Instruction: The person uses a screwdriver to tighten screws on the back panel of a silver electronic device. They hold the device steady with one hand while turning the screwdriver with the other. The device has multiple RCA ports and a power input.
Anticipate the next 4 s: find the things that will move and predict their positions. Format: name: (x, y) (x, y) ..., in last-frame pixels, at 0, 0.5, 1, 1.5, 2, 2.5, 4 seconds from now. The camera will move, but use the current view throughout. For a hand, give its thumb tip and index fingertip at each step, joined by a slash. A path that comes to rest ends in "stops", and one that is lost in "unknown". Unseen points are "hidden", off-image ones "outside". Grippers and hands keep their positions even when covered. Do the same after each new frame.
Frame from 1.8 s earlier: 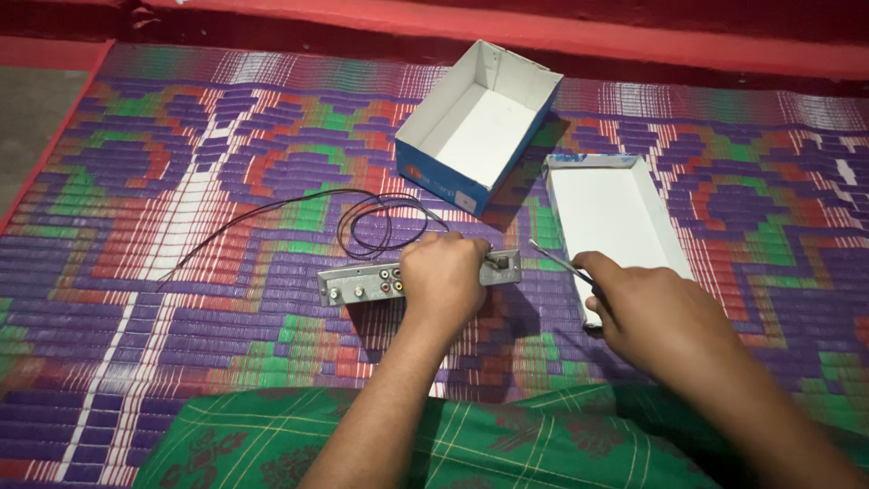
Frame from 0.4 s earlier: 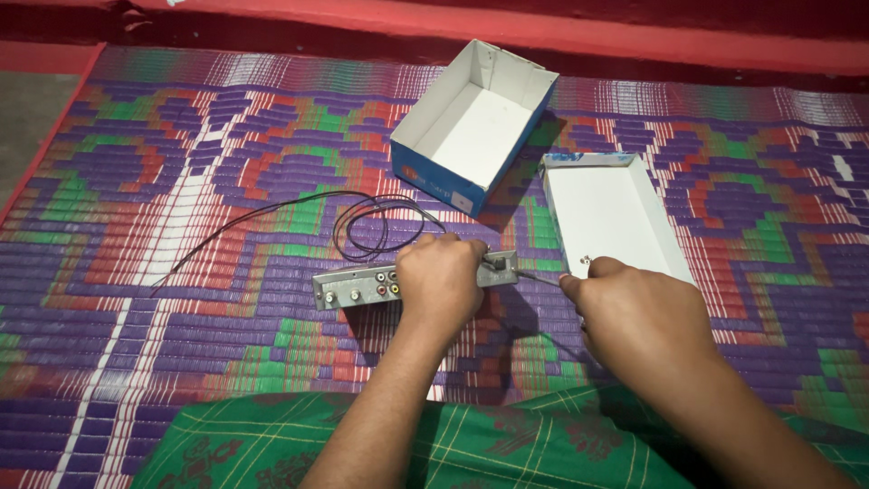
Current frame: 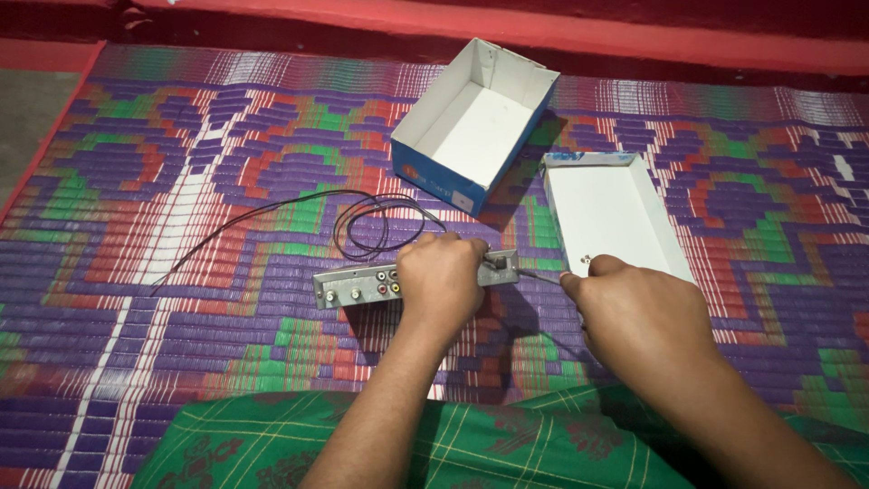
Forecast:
right hand: (602, 309)/(565, 278) (600, 304)/(564, 279) (602, 311)/(565, 278) (579, 304)/(585, 314) (568, 306)/(578, 306) (557, 304)/(560, 304) (595, 326)/(557, 284)

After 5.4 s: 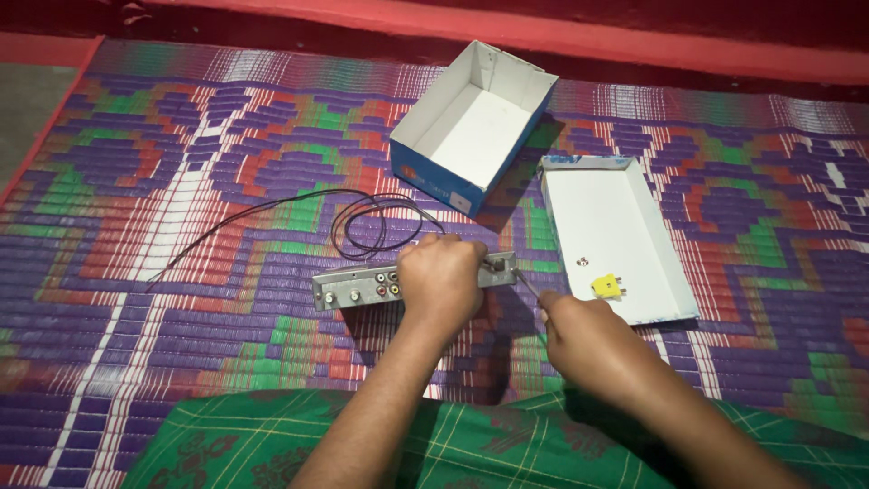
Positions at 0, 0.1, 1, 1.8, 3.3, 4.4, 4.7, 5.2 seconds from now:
screwdriver with dark handle: (551, 308) (551, 308) (577, 283) (575, 289) (569, 293) stops
right hand: (553, 325)/(543, 307) (549, 318)/(540, 301) (578, 305)/(573, 273) (602, 318)/(563, 281) (562, 304)/(555, 292) (570, 310)/(565, 278) (572, 312)/(562, 281) (578, 317)/(556, 283)

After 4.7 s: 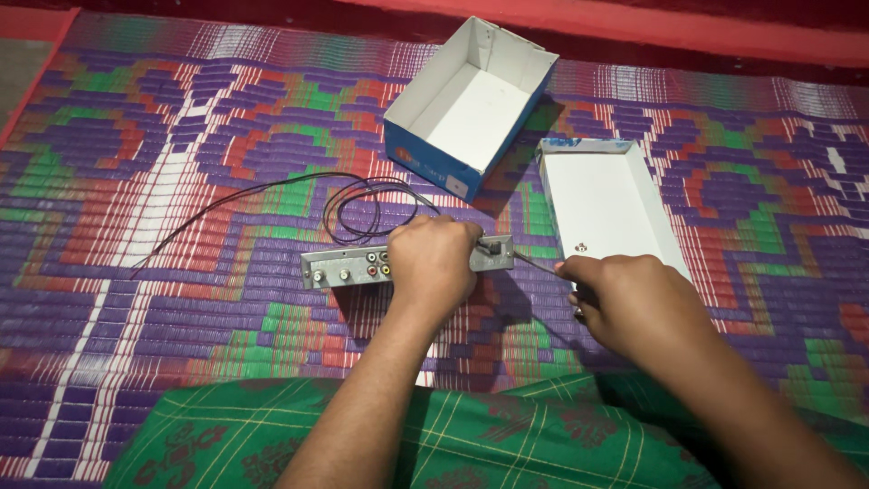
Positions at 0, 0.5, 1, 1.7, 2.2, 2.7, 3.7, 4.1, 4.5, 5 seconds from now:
screwdriver with dark handle: (573, 280) (570, 282) (552, 292) (556, 291) (572, 275) (572, 277) (570, 262) (563, 285) (548, 294) (547, 297)
right hand: (571, 299)/(561, 268) (577, 305)/(555, 270) (557, 315)/(547, 285) (545, 293)/(557, 295) (575, 294)/(569, 263) (597, 310)/(561, 264) (577, 280)/(551, 248) (582, 304)/(557, 258) (562, 329)/(559, 295) (557, 314)/(546, 299)

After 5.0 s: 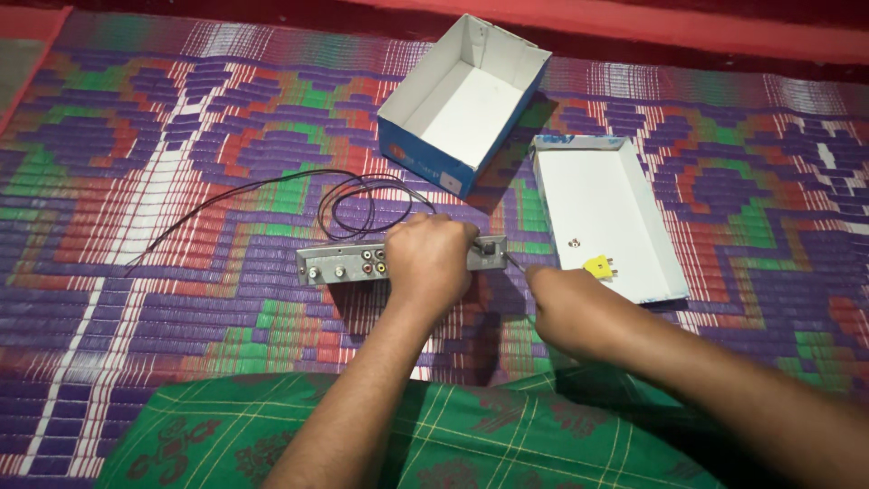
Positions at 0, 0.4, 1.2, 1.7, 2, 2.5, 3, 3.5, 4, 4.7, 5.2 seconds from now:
screwdriver with dark handle: (540, 289) (537, 304) (562, 273) (557, 280) (558, 283) (560, 278) (561, 276) (563, 273) (568, 252) (567, 248) (555, 284)
right hand: (550, 307)/(539, 291) (524, 288)/(504, 289) (563, 292)/(564, 266) (563, 303)/(552, 267) (558, 304)/(545, 268) (557, 304)/(546, 268) (567, 303)/(546, 266) (584, 307)/(553, 265) (603, 271)/(554, 248) (595, 245)/(544, 238) (578, 336)/(546, 263)

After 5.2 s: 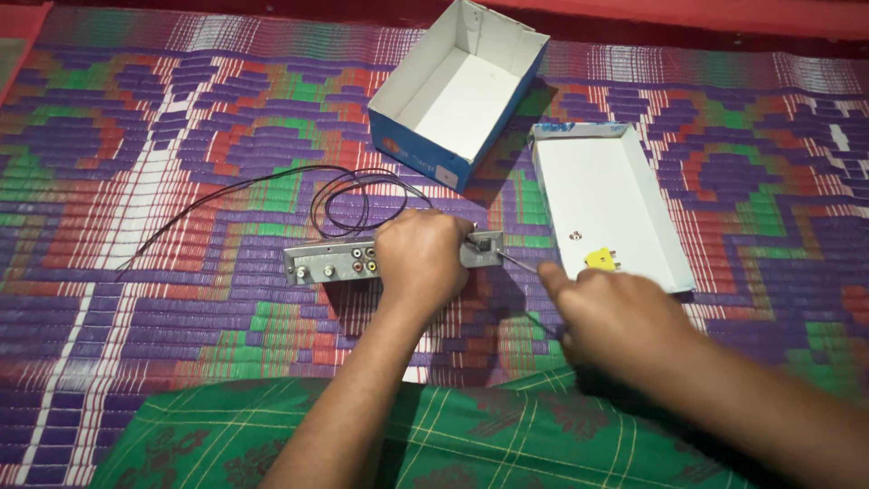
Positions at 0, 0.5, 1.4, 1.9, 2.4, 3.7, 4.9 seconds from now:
screwdriver with dark handle: (555, 281) (527, 293) (499, 313) (508, 325) (553, 302) (520, 325) (520, 292)
left hand: (452, 250)/(464, 236) (449, 252)/(462, 238) (447, 251)/(461, 239) (448, 252)/(464, 237) (446, 252)/(460, 237) (449, 258)/(462, 239) (457, 268)/(467, 249)
right hand: (580, 334)/(546, 259) (538, 342)/(538, 282) (493, 303)/(485, 287) (505, 301)/(493, 287) (535, 310)/(529, 299) (522, 337)/(534, 303) (516, 296)/(534, 269)

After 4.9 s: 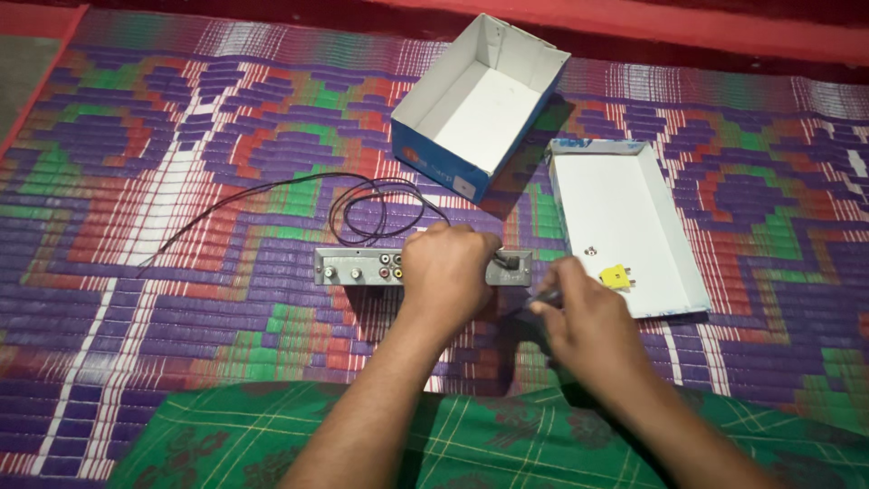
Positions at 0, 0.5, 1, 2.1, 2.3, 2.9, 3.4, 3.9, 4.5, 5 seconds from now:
screwdriver with dark handle: (538, 302) (594, 263) (617, 256) (595, 266) (595, 263) (585, 267) (583, 265) (591, 258) (598, 250) (605, 251)
left hand: (476, 275)/(486, 257) (477, 279)/(486, 257) (478, 274)/(489, 255) (473, 271)/(485, 255) (475, 276)/(485, 258) (485, 290)/(481, 262) (491, 293)/(483, 262) (486, 285)/(484, 260) (513, 285)/(513, 240) (515, 285)/(514, 241)
right hand: (533, 305)/(552, 279) (609, 260)/(636, 237) (633, 249)/(675, 222) (589, 266)/(622, 244) (593, 260)/(630, 243) (586, 264)/(621, 256) (569, 261)/(613, 248) (576, 257)/(630, 252) (599, 242)/(638, 240) (623, 253)/(641, 234)

